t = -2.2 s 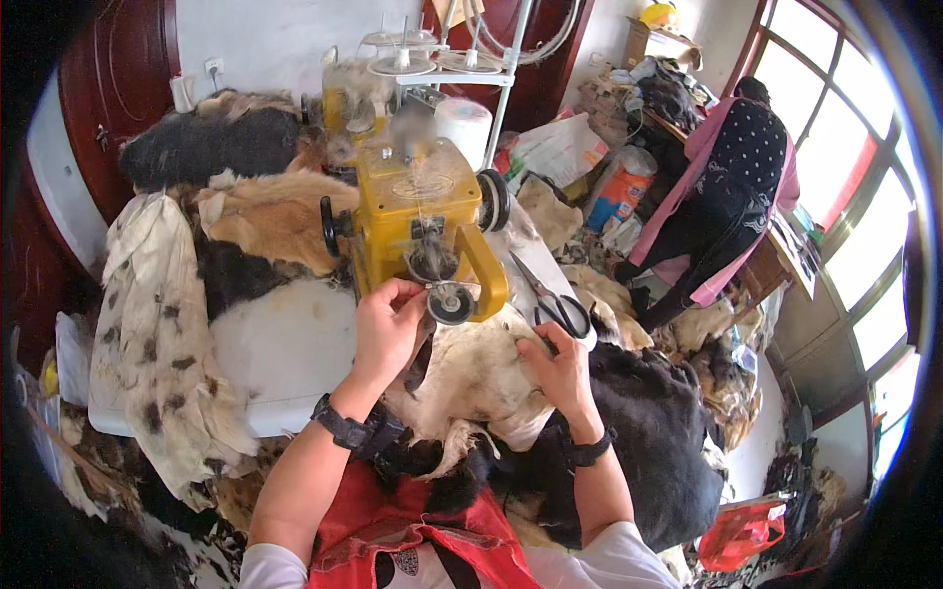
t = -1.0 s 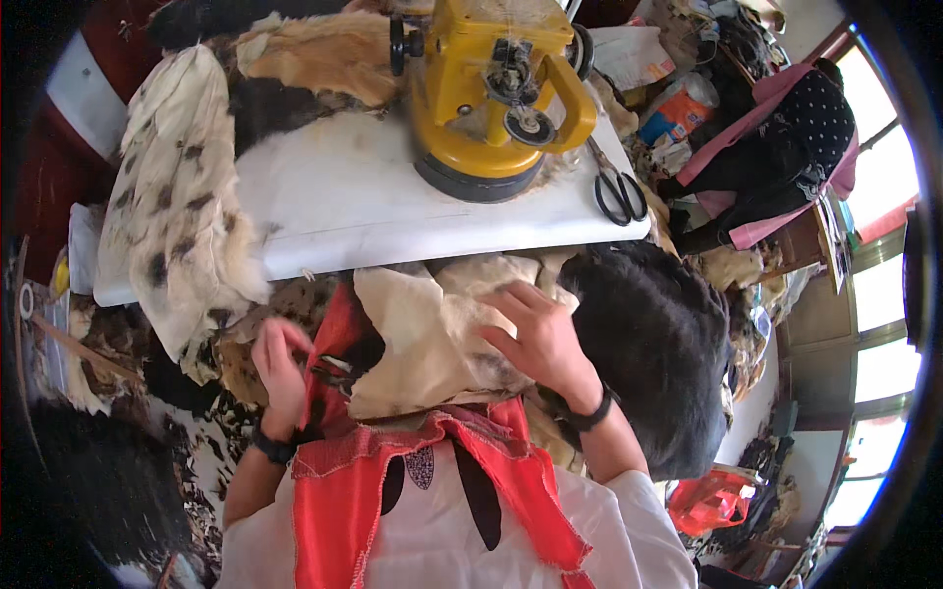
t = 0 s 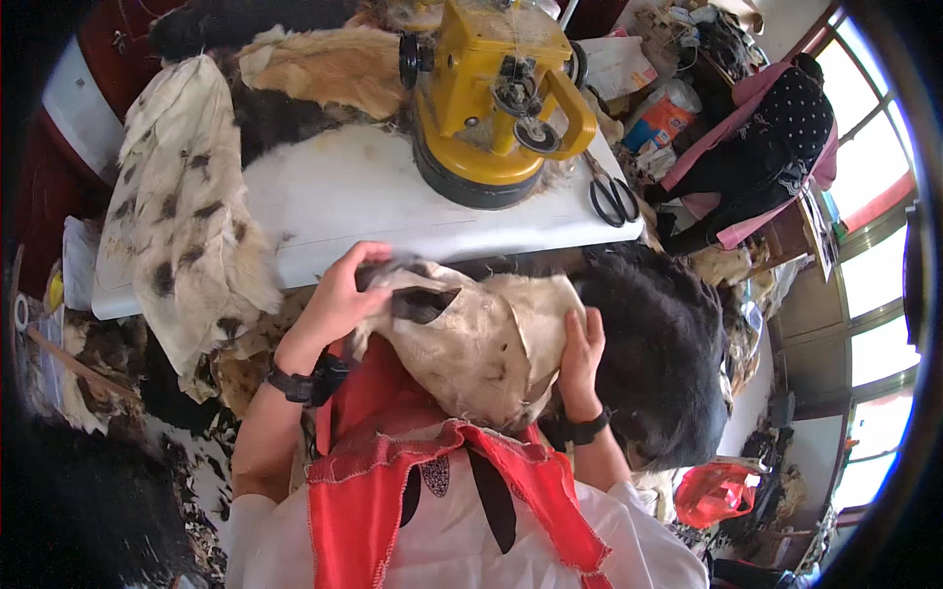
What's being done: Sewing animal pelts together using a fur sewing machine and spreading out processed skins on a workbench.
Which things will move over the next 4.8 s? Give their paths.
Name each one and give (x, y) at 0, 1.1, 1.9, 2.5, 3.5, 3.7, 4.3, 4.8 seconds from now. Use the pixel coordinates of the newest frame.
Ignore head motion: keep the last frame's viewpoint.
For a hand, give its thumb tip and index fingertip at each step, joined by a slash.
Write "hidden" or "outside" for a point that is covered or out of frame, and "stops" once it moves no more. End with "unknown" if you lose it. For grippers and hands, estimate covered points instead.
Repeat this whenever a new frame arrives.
cream pelt with black fur side: (479, 342) (503, 358) (435, 354) (460, 343) (444, 350) (446, 350) (448, 349) (460, 335)
left hand: (381, 290)/(385, 255) (431, 301)/(435, 293) (350, 314)/(345, 308) (439, 366)/(438, 351) (421, 360)/(427, 335) (413, 353)/(422, 335) (403, 329)/(411, 327) (440, 366)/(446, 352)
right hand: (571, 313)/(568, 317) (546, 376)/(558, 355) (483, 371)/(488, 367) (470, 366)/(472, 345) (471, 371)/(470, 353) (474, 369)/(473, 352) (466, 379)/(473, 362) (461, 372)/(463, 356)

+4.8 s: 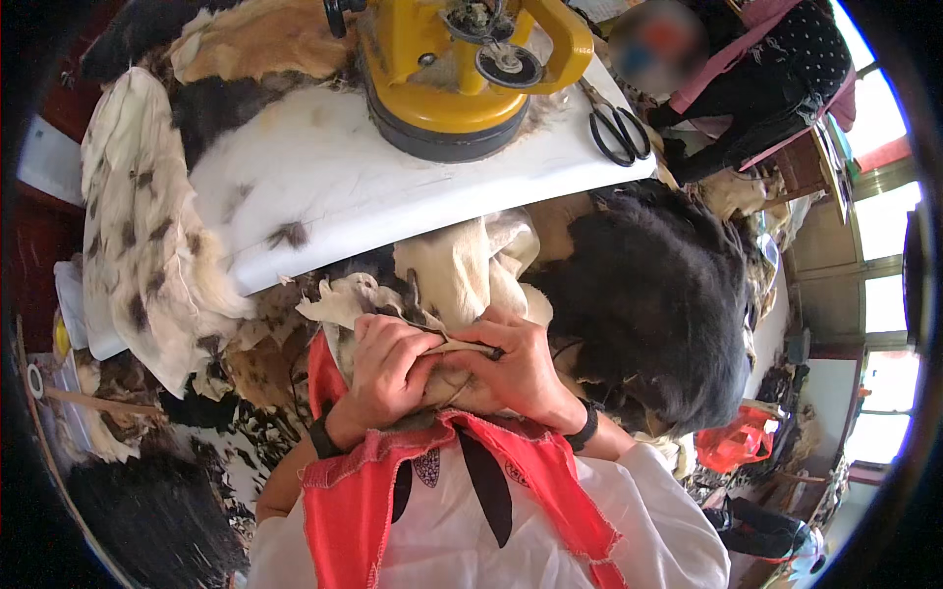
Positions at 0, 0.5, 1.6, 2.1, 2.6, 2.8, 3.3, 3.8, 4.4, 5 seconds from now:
cream pelt with black fur side: (449, 317) (431, 334) (447, 314) (465, 226) (462, 197) (461, 197) (464, 197) (466, 205) stops
left hand: (431, 353)/(435, 341) (378, 323)/(368, 311) (397, 306)/(399, 299) (435, 83)/(428, 81) (415, 74)/(413, 68) (419, 72)/(413, 67) (439, 72)/(433, 65) (418, 96)/(408, 51) (394, 107)/(357, 65) (390, 108)/(392, 100)
right hand: (455, 360)/(456, 340) (455, 362)/(456, 346) (485, 321)/(485, 313) (518, 106)/(516, 98) (505, 92)/(506, 73) (507, 94)/(507, 71) (540, 91)/(538, 81) (553, 90)/(548, 83) stops

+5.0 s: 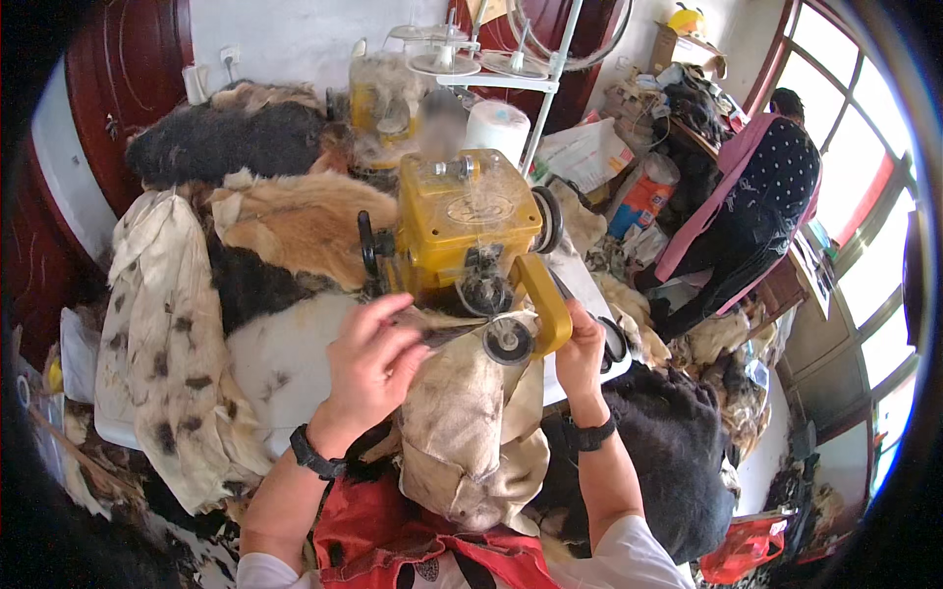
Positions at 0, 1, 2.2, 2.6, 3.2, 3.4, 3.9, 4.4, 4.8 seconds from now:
cream pelt with black fur side: (469, 427) (471, 427) (473, 428) (470, 427) (471, 425) (470, 423) (483, 421) (497, 420) (506, 417)
left hand: (415, 350)/(417, 346) (442, 364)/(447, 340) (439, 367)/(452, 357) (440, 347)/(451, 330) (423, 335)/(416, 332) (426, 333)/(418, 328) (455, 325)/(450, 322) (457, 328)/(452, 324) (461, 328)/(457, 321)
right hand: (544, 324)/(542, 322) (538, 324)/(540, 326) (541, 330)/(540, 327) (540, 329)/(539, 329) (546, 329)/(543, 323) (554, 327)/(550, 325) (572, 320)/(571, 321) (589, 317)/(589, 316) (596, 318)/(593, 315)

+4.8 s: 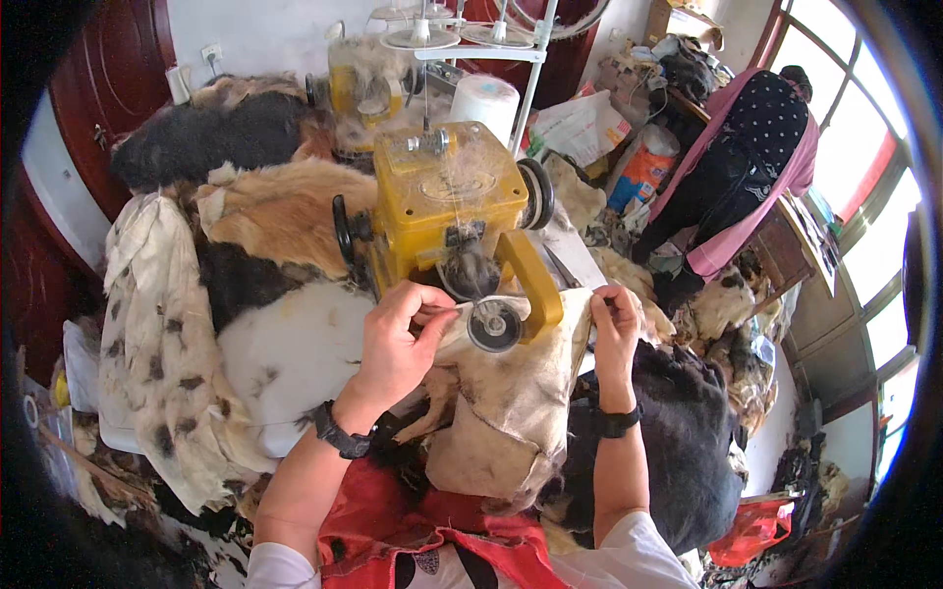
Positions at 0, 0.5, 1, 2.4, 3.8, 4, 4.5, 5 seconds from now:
cream pelt with black fur side: (501, 405) (489, 411) (452, 451) (321, 435) (450, 436) (461, 418) stops
left hand: (449, 312)/(444, 305) (370, 248)/(355, 215) (362, 301)/(369, 280) (213, 451)/(198, 436) (440, 336)/(432, 326) (433, 322)/(428, 309) (433, 326)/(427, 310) (433, 316)/(428, 302)
right hand: (596, 297)/(592, 294) (541, 355)/(551, 338) (509, 472)/(502, 458) (472, 414)/(493, 400) (505, 335)/(505, 314) (507, 318)/(507, 298) (512, 310)/(510, 293) (527, 299)/(522, 287)

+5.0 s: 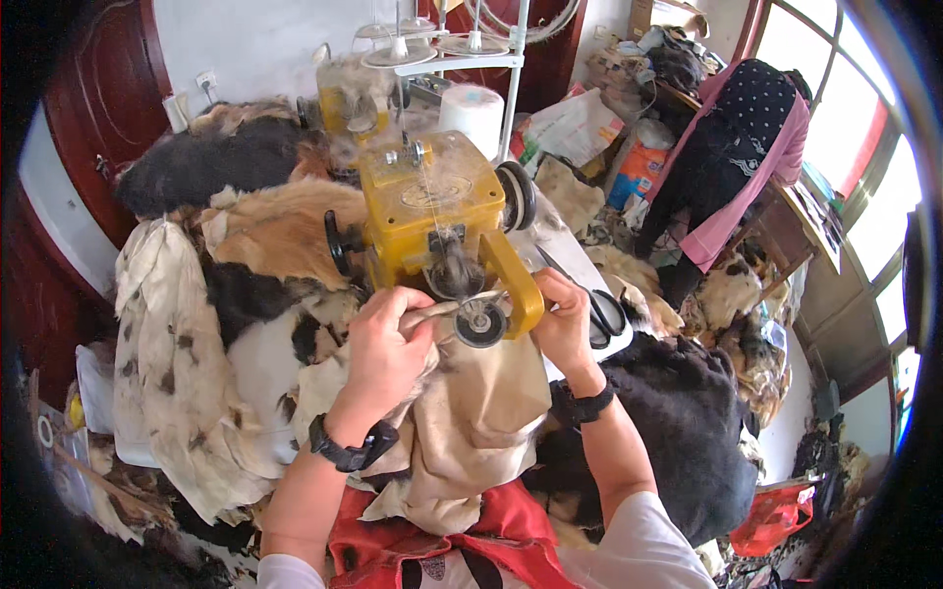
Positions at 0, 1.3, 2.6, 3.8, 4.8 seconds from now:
cream pelt with black fur side: (457, 412) (449, 406) (237, 472) (250, 390) (278, 396)
left hand: (428, 319)/(422, 306) (362, 233)/(350, 213) (109, 439)/(103, 421) (200, 396)/(196, 388) (230, 422)/(209, 414)
right hand: (520, 299)/(514, 287) (528, 317)/(532, 297) (466, 411)/(378, 403) (369, 424)/(350, 383) (260, 373)/(239, 358)

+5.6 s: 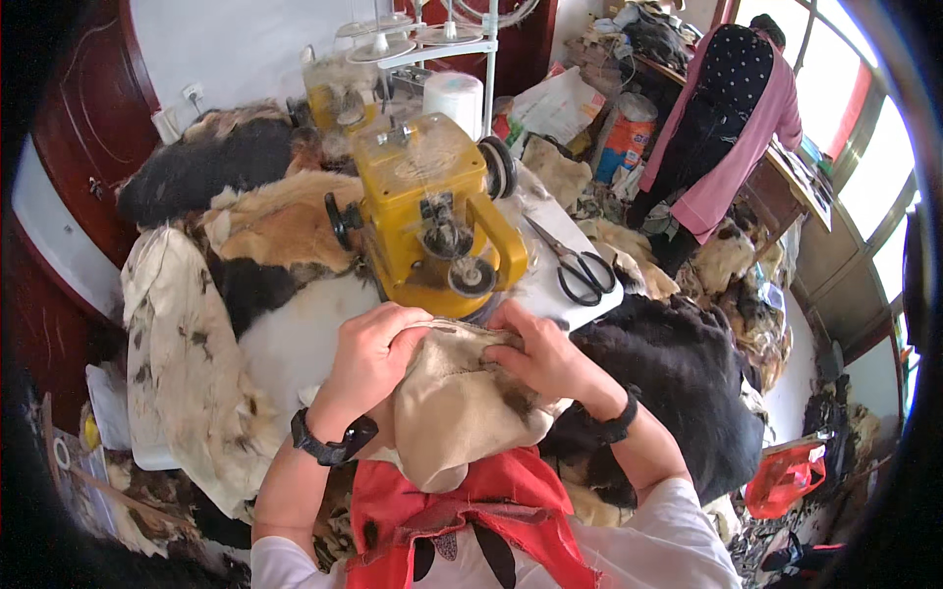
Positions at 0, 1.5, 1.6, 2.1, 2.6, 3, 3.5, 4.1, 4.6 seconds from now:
cream pelt with black fur side: (460, 398) (470, 359) (471, 361) (460, 372) (456, 369) (456, 365) (444, 383) (468, 463) (490, 472)
left hand: (424, 329)/(425, 316) (422, 285)/(417, 276) (429, 287)/(422, 279) (358, 235)/(347, 215) (349, 228)/(337, 187) (325, 186)/(346, 211) (305, 179)/(307, 186) (425, 467)/(412, 440) (409, 479)/(404, 470)
right hand: (490, 352)/(491, 322) (506, 283)/(499, 270) (510, 284)/(504, 271) (516, 291)/(516, 275) (520, 295)/(521, 271) (516, 288)/(517, 269) (497, 346)/(493, 323) (510, 435)/(514, 382) (526, 407)/(527, 393)

